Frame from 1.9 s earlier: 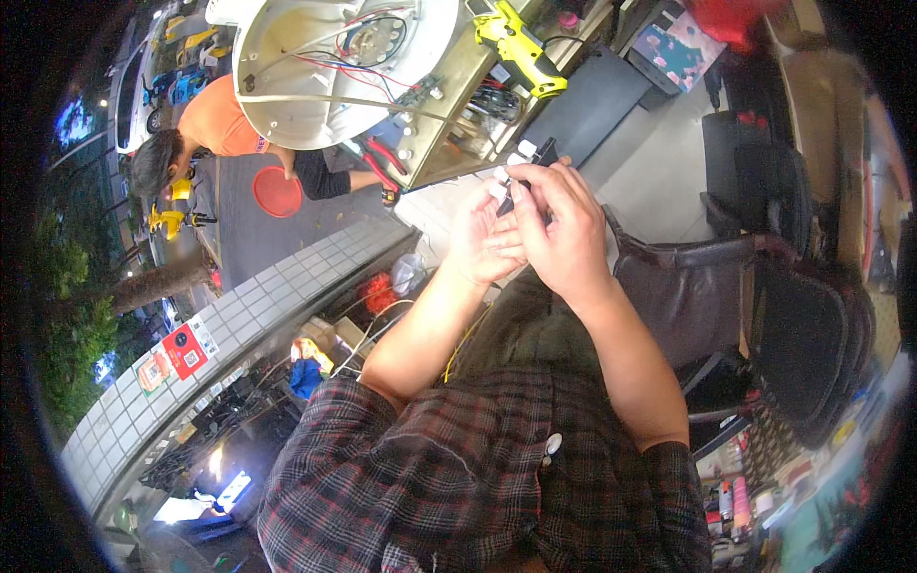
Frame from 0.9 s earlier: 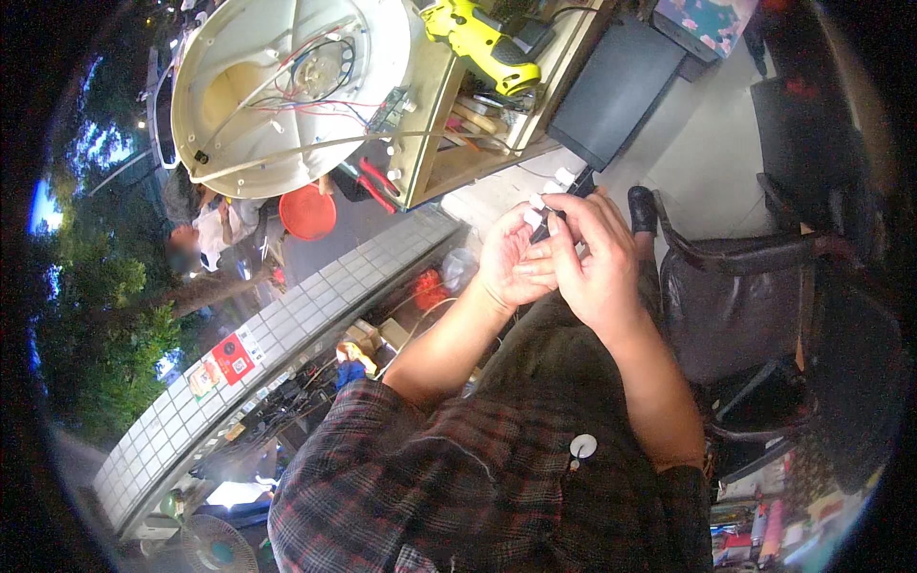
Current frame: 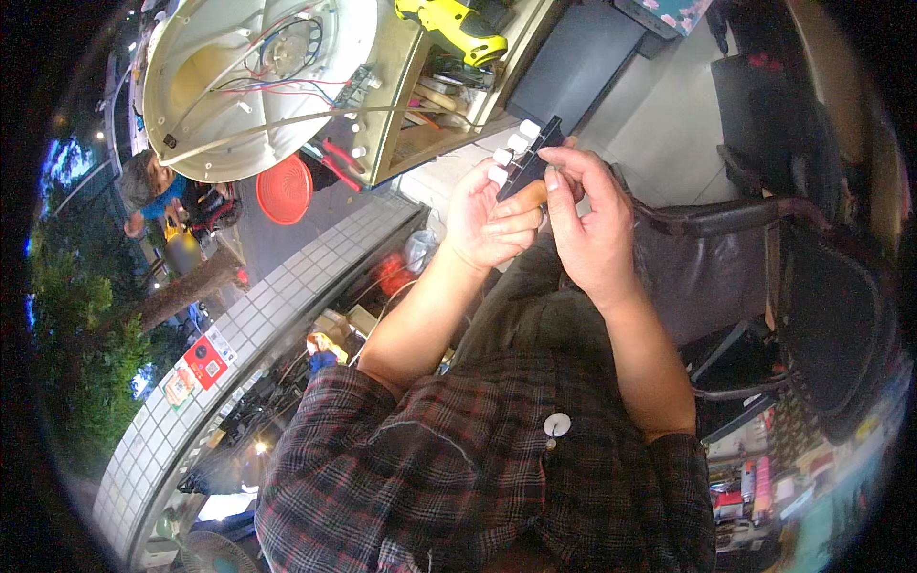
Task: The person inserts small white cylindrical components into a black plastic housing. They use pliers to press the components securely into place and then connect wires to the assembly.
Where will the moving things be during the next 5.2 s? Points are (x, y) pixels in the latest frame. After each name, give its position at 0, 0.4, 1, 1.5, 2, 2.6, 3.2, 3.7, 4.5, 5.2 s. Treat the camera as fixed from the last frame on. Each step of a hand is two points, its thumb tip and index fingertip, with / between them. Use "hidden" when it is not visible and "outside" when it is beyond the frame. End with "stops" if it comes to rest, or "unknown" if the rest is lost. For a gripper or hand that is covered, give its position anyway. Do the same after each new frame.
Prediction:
black push-button switch housing: (527, 158) (519, 150) (505, 147) (477, 145) (483, 170) (471, 179) (456, 188) (451, 186) (431, 187) (440, 226)
white cylindrical button cap: (517, 143) (518, 138) (506, 144) (490, 144) (505, 164) (489, 173) (475, 178) (471, 178) (448, 176) (431, 198)
left hand: (495, 151)/(546, 158) (494, 149)/(527, 137) (483, 152)/(501, 124) (467, 160)/(458, 122) (489, 199)/(472, 171) (477, 211)/(467, 196) (467, 219)/(451, 211) (465, 221)/(454, 222) (450, 214)/(446, 206) (430, 227)/(434, 233)
right hand: (551, 179)/(547, 157) (531, 182)/(537, 157) (509, 168)/(511, 161) (497, 174)/(496, 158) (519, 176)/(498, 158) (507, 183)/(481, 177) (489, 193)/(469, 181) (482, 197)/(468, 187) (462, 201)/(459, 171) (453, 247)/(446, 195)

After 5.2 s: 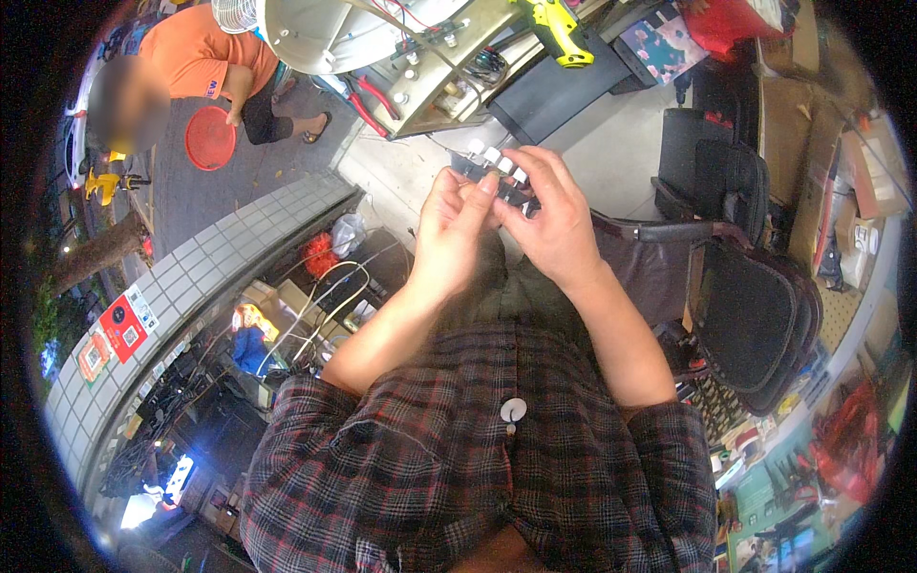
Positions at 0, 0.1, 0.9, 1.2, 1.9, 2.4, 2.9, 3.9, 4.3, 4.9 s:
black push-button switch housing: (493, 182) (493, 182) (485, 180) (468, 171) (420, 198) (341, 224) (319, 225) (325, 240) (336, 239) (358, 231)
red-handled pliers: (368, 100) (368, 100) (368, 100) (368, 100) (368, 100) (344, 79) (329, 114) (387, 264) (358, 236) (368, 223)
white cylindrical button cap: (491, 155) (492, 155) (490, 154) (481, 154) (431, 189) (343, 211) (316, 211) (311, 240) (321, 235) (342, 226)
left hand: (485, 180)/(480, 188) (486, 179)/(480, 189) (485, 178)/(485, 166) (466, 173)/(478, 154) (408, 192)/(415, 184) (324, 221)/(337, 203) (301, 225)/(318, 202) (300, 210)/(346, 202) (313, 203)/(365, 191) (332, 197)/(380, 207)
right hand: (497, 204)/(512, 155) (497, 205)/(512, 157) (492, 205)/(508, 150) (509, 174)/(507, 147) (439, 183)/(443, 182) (365, 121)/(365, 97) (346, 140)/(354, 117) (403, 288)/(410, 264) (408, 251)/(403, 227) (417, 237)/(417, 213)

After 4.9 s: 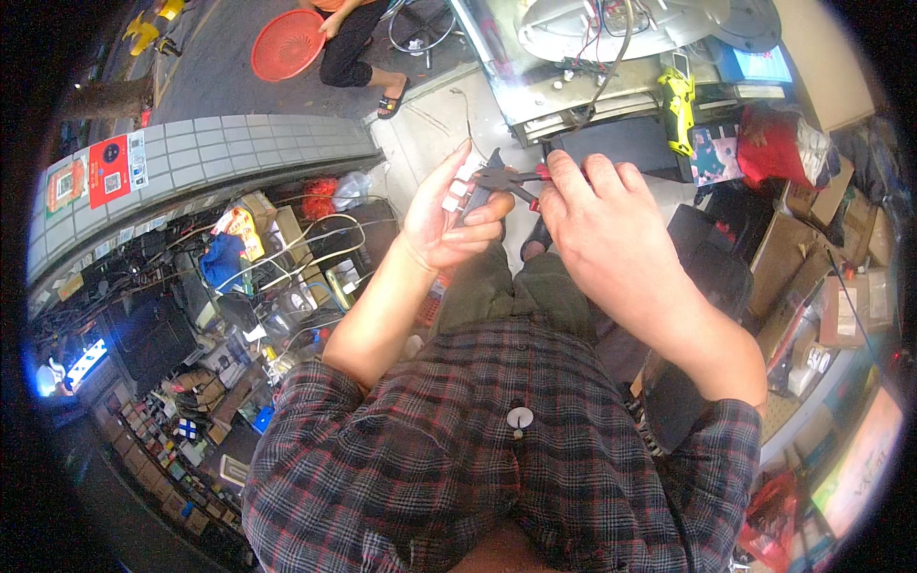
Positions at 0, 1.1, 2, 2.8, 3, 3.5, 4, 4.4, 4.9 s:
black push-button switch housing: (477, 186) (492, 177) (507, 199) (503, 201) (508, 199) (516, 199) (519, 192) (524, 190) (527, 189)
red-handled pliers: (524, 185) (541, 181) (554, 205) (558, 211) (564, 211) (568, 212) (573, 207) stops
white cylindrical button cap: (464, 173) (493, 163) (513, 188) (507, 190) (511, 189) (520, 189) (523, 181) stops
left hand: (461, 144)/(518, 177) (468, 156)/(512, 155) (492, 176)/(531, 178) (491, 182)/(533, 181) (495, 183)/(538, 181) (502, 184)/(545, 183) (508, 178)/(548, 178) (510, 177)/(549, 176) (515, 181)/(555, 180)
right hand: (561, 218)/(566, 200) (559, 212)/(569, 196) (570, 230)/(570, 209) (579, 241)/(581, 218) (579, 240)/(584, 217) (582, 242)/(587, 220) (587, 241)/(595, 216) (588, 238)/(596, 213) (587, 241)/(598, 223)

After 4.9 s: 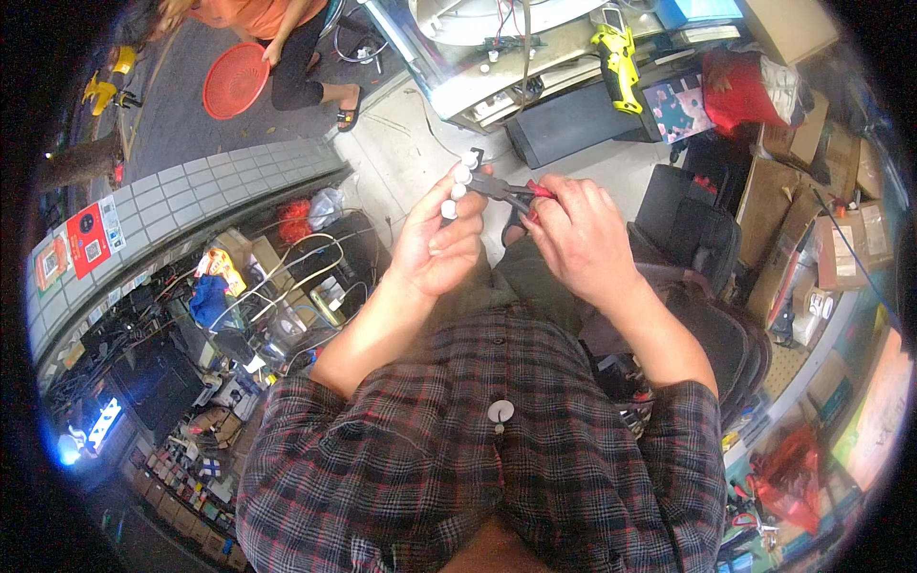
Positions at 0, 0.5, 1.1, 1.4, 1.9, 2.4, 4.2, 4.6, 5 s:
black push-button switch housing: (461, 183) (463, 186) (464, 185) (470, 189) (453, 174) (441, 161) (436, 169) (432, 167) (443, 178)
red-handled pliers: (516, 195) (516, 197) (518, 193) (520, 195) (544, 181) (499, 212) (488, 203) (477, 209) (495, 209)
white cylindrical button cap: (463, 175) (464, 178) (465, 178) (473, 180) (456, 157) (450, 146) hidden hidden hidden
left hand: (449, 177)/(488, 168) (443, 169)/(486, 173) (445, 168)/(488, 171) (453, 168)/(483, 184) (431, 158)/(463, 153) (443, 166)/(450, 140) (441, 184)/(439, 149) (443, 179)/(435, 147) (444, 195)/(448, 161)
right hand: (535, 225)/(542, 203) (540, 223)/(548, 212) (547, 216)/(549, 205) (551, 221)/(551, 210) (540, 207)/(543, 192) (502, 238)/(498, 225) (482, 222)/(501, 233) (472, 224)/(487, 233) (495, 228)/(510, 242)

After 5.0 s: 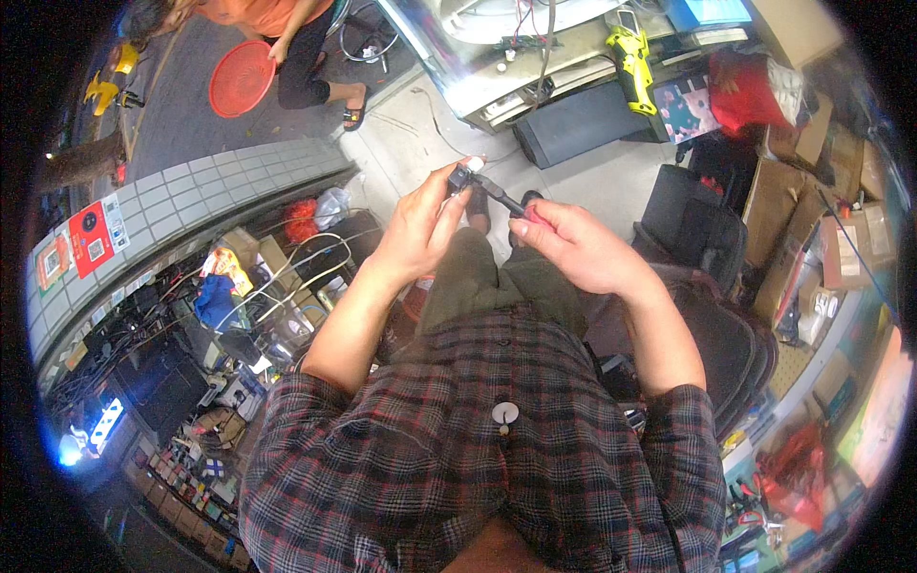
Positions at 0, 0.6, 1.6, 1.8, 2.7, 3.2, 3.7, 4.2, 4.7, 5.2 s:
black push-button switch housing: (463, 176) (462, 161) (465, 185) (468, 186) (481, 189) (485, 190) (472, 182) (464, 164) (463, 171) (466, 174)
red-handled pliers: (516, 208) (532, 203) (520, 188) (519, 186) (527, 194) (530, 199) (541, 194) (515, 214) (500, 211) (513, 212)
white cylindrical button cap: hidden hidden (462, 165) (465, 166) (480, 180) (486, 183) (475, 166) hidden hidden hidden
left hand: (465, 193)/(468, 160) (470, 179)/(465, 152) (454, 178)/(509, 162) (455, 178)/(508, 161) (466, 162)/(509, 172) (471, 166)/(512, 178) (460, 163)/(477, 151) (478, 177)/(466, 143) (473, 186)/(457, 151) (467, 192)/(469, 158)
right hand: (516, 227)/(529, 241) (530, 231)/(525, 221) (539, 224)/(550, 208) (535, 222)/(549, 208) (559, 222)/(565, 210) (559, 228)/(564, 217) (553, 227)/(566, 214) (523, 239)/(508, 246) (507, 232)/(498, 245) (517, 233)/(526, 242)

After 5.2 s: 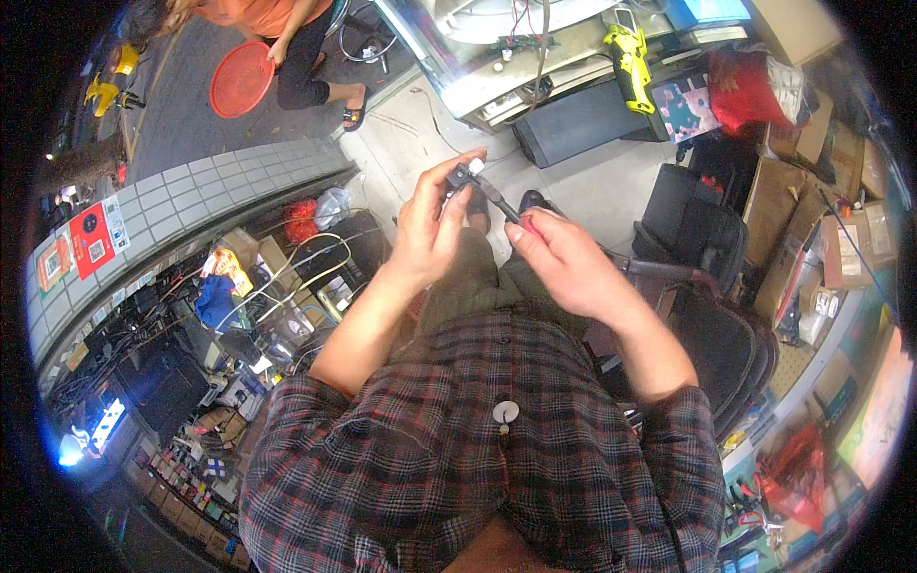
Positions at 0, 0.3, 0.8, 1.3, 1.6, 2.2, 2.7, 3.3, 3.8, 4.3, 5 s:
black push-button switch housing: (461, 175) (448, 166) (395, 162) (378, 167) (377, 154) (397, 152) (381, 147) (405, 154) (412, 152) (438, 146) (455, 153)
red-handled pliers: (509, 212) (506, 211) (447, 85) (436, 29) (421, 26) (435, 38) stops
white cylindrical button cap: hidden hidden (399, 144) (379, 148) (380, 135) (409, 122) (462, 64) stops
white cylindrical button cap: (497, 64) (497, 64) (497, 64) (497, 64) (497, 64) (497, 64) (497, 64) (497, 64) (497, 75) (492, 139) (500, 146)
left hand: (463, 193)/(464, 159) (453, 177)/(455, 149) (378, 155)/(394, 133) (363, 161)/(376, 137) (362, 147)/(381, 125) (383, 144)/(404, 128) (371, 141)/(390, 131) (391, 144)/(414, 121) (396, 145)/(419, 120) (442, 162)/(436, 122) (455, 165)/(456, 132)
right hand: (513, 233)/(523, 242) (516, 237)/(526, 243) (459, 112)/(466, 99) (430, 57)/(439, 43) (419, 63)/(423, 43) (420, 125)/(427, 111) (466, 77)/(478, 71) (516, 94)/(525, 81) (497, 84)/(503, 72) (511, 138)/(492, 132) (521, 143)/(505, 140)

